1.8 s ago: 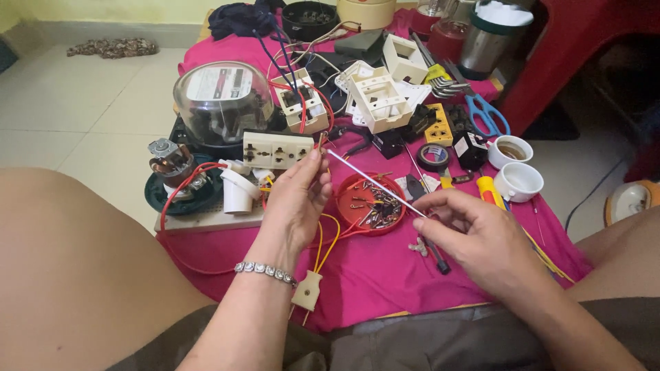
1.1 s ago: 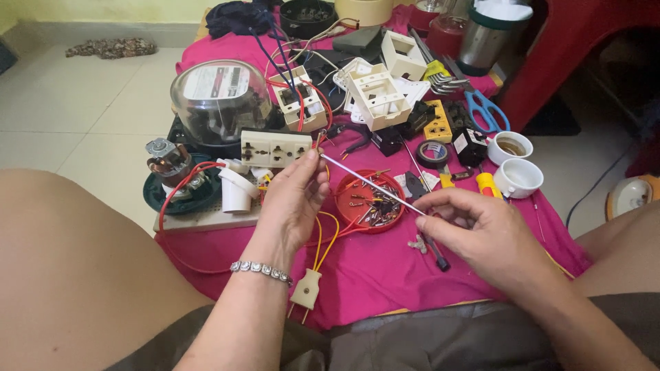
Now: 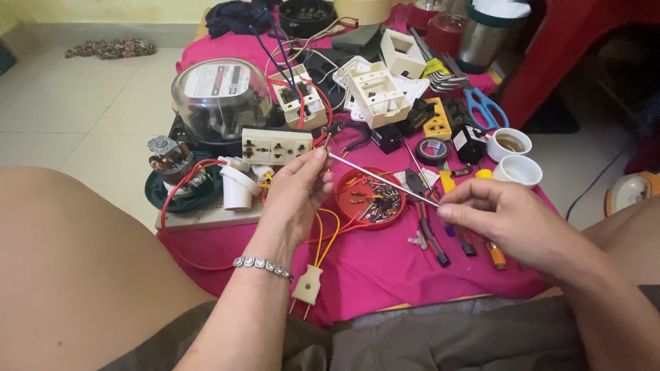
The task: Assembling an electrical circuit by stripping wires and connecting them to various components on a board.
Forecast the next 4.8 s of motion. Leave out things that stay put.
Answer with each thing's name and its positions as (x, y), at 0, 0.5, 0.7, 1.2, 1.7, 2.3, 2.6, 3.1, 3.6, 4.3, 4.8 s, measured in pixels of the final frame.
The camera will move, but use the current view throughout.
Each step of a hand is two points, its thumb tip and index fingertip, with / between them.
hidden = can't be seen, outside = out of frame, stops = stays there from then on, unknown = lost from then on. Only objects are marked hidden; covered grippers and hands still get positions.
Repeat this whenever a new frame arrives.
long red-handled screwdriver: (426, 200) (427, 201) (427, 204) (423, 206) (425, 202) (424, 198) (423, 203) (425, 207) (430, 207) (441, 202) (442, 203)
red wire with bare copper tip: (326, 144) (326, 145) (327, 146) (326, 146) (328, 146) (328, 145) (331, 147) (332, 151) (328, 177) (342, 155) (341, 152)
left hand: (319, 151)/(327, 154) (320, 152)/(327, 153) (321, 152)/(327, 153) (321, 151)/(328, 153) (321, 152)/(328, 154) (321, 152)/(327, 153) (323, 152)/(330, 152) (324, 152)/(334, 151) (329, 158)/(336, 155) (337, 163)/(342, 157) (334, 156)/(342, 154)
right hand: (447, 213)/(442, 213) (447, 211)/(444, 219) (451, 200)/(442, 223) (444, 205)/(436, 229) (448, 202)/(438, 222) (446, 203)/(436, 212) (445, 215)/(428, 213) (451, 206)/(427, 218) (442, 217)/(429, 213) (458, 220)/(446, 206) (460, 214)/(442, 207)

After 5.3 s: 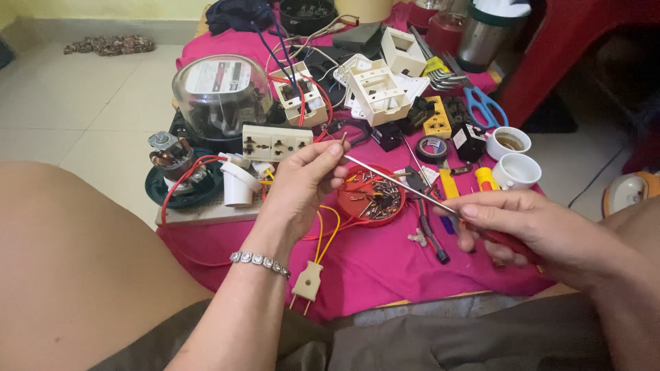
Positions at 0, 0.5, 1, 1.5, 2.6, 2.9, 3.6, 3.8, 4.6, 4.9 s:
long red-handled screwdriver: (441, 206) (463, 189) (404, 194) (402, 205) stops
red wire with bare copper tip: (341, 143) (328, 129) (325, 122) (362, 157) (361, 161) (363, 161) (359, 163) (359, 164) (356, 165) (376, 165)
white plastic plug shell half: hidden hidden hidden (407, 174) (407, 174) (407, 174) (407, 174) (407, 174) (427, 160) (382, 160)
left hand: (336, 147)/(346, 145) (322, 140)/(333, 137) (326, 123)/(338, 121) (363, 163)/(366, 167) (362, 166)/(364, 171) (363, 167)/(364, 170) (358, 169)/(360, 173) (358, 172)/(360, 174) (357, 170)/(359, 172) (373, 175)/(378, 170)
right hand: (469, 209)/(440, 210) (473, 204)/(460, 196) (407, 212)/(408, 192) (420, 160)/(423, 157) (430, 179)/(433, 172) (434, 188)/(440, 183) (433, 184)/(429, 178) (436, 190)/(424, 178) (444, 160)/(442, 157) (403, 165)/(400, 151)

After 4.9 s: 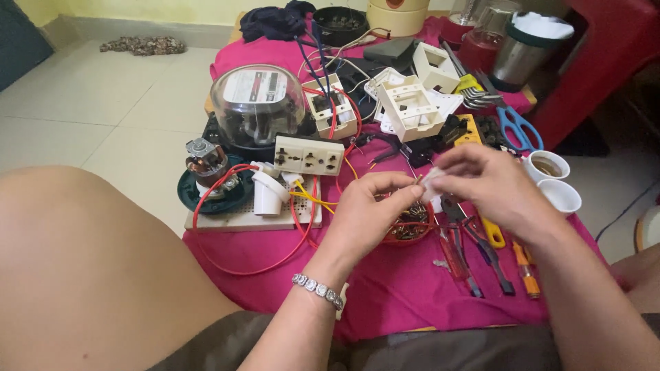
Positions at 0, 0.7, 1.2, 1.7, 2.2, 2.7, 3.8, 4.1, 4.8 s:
red wire with bare copper tip: (416, 183) (364, 180) (362, 176) (410, 155) (379, 172) (403, 160) (449, 153) (455, 160) (382, 168)
red wire with yellow-banded tip: (409, 189) (409, 189) (399, 171) (432, 165) (407, 174) (424, 173) (505, 132) (513, 126) (397, 168)
white plastic plug shell half: (432, 183) (356, 153) (347, 148) (364, 153) (373, 156) (384, 166) (355, 167) (354, 166) (367, 168)
left hand: (413, 194)/(417, 189) (345, 149)/(349, 149) (337, 144)/(339, 147) (360, 154)/(358, 139) (375, 167)/(356, 142) (382, 173)/(388, 150) (346, 170)/(344, 156) (346, 169)/(340, 154) (362, 169)/(350, 154)
right hand: (441, 184)/(438, 170) (445, 140)/(421, 156) (381, 198)/(383, 191) (411, 165)/(408, 164) (387, 181)/(378, 181) (402, 171)/(399, 170) (488, 141)/(486, 130) (505, 131)/(501, 124) (395, 173)/(394, 168)

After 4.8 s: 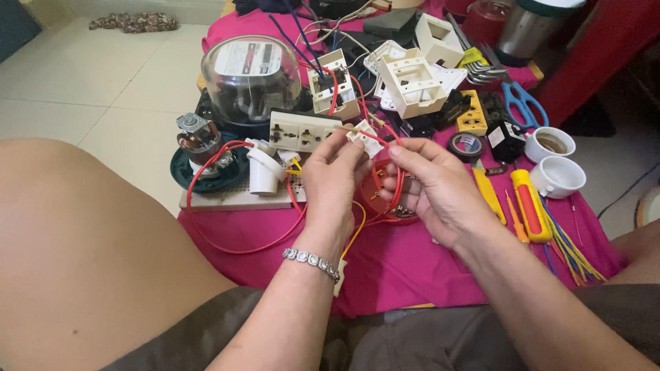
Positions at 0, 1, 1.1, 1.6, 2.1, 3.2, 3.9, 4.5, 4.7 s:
red wire with bare copper tip: (382, 142) (381, 148) (381, 147) (377, 147) (384, 141) (395, 142) (396, 145) stops
red wire with yellow-banded tip: (396, 140) (429, 153) (430, 153) (429, 151) (437, 151) (443, 147) stops
white plastic plug shell half: (365, 138) (378, 129) (378, 129) (374, 130) (378, 131) (395, 132) stops
left hand: (360, 143)/(348, 129) (365, 129)/(356, 122) (362, 127)/(356, 120) (357, 128)/(358, 120) (360, 133)/(361, 125) (385, 132)/(382, 122) (390, 135)/(383, 121) (398, 139)/(390, 127) (401, 138)/(392, 125)
right hand: (395, 147)/(394, 143) (384, 158)/(401, 151) (384, 159)/(400, 152) (385, 162)/(403, 154) (393, 153)/(407, 150) (403, 145)/(405, 148) (402, 146)/(402, 146) stops

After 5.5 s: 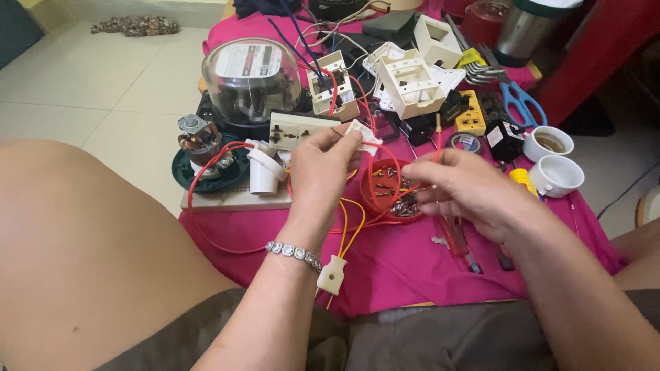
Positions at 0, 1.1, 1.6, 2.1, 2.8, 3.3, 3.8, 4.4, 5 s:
red wire with bare copper tip: (379, 147) (387, 148) (382, 142) (391, 146) (380, 153) (398, 160) (397, 158) (393, 163) (394, 168)
red wire with yellow-banded tip: (437, 155) (402, 135) (404, 131) (429, 155) (404, 138) (399, 139) (399, 141) (393, 143) (392, 143)
white plastic plug shell half: (364, 136) (376, 139) (375, 127) (376, 140) (377, 129) (390, 147) (387, 134) (388, 142) (392, 145)
left hand: (356, 136)/(353, 135) (371, 139)/(371, 128) (365, 125)/(362, 118) (372, 141)/(374, 128) (366, 129)/(363, 126) (387, 148)/(385, 138) (386, 140)/(383, 125) (384, 133)/(380, 132) (384, 133)/(380, 135)
right hand: (402, 171)/(415, 173) (403, 148)/(402, 138) (403, 147)/(400, 139) (432, 127)/(431, 123) (410, 147)/(413, 141) (400, 148)/(404, 142) (399, 151)/(405, 147) (396, 156)/(400, 147) (391, 153)/(392, 148)

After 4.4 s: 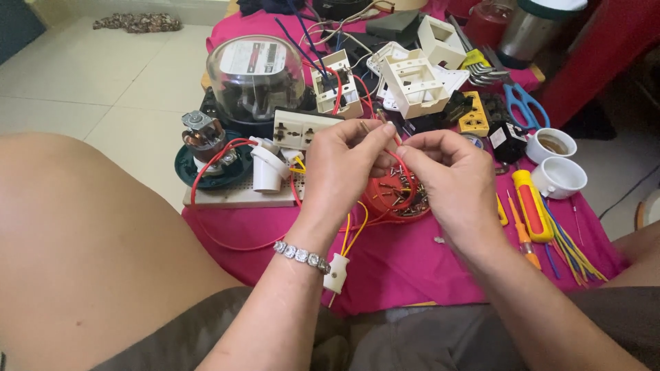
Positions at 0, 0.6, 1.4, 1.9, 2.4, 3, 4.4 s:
red wire with bare copper tip: (398, 160) (399, 165) (394, 154) (394, 154) (394, 153) (388, 149) (375, 185)
red wire with yellow-banded tip: (398, 140) (397, 140) (396, 139) (396, 135) (394, 139) (390, 139) (390, 154)
white plastic plug shell half: (393, 139) (397, 142) (399, 138) (398, 136) (397, 139) (394, 139) (391, 159)
left hand: (390, 129)/(385, 129) (389, 129)/(385, 132) (387, 128)/(385, 129) (386, 126)/(385, 130) (386, 130)/(383, 132) (383, 126)/(380, 130) (389, 137)/(384, 144)
right hand: (402, 153)/(405, 144) (396, 150)/(397, 145) (394, 151)/(396, 149) (397, 146)/(395, 146) (400, 146)/(396, 147) (396, 154)/(391, 148) (387, 163)/(384, 171)

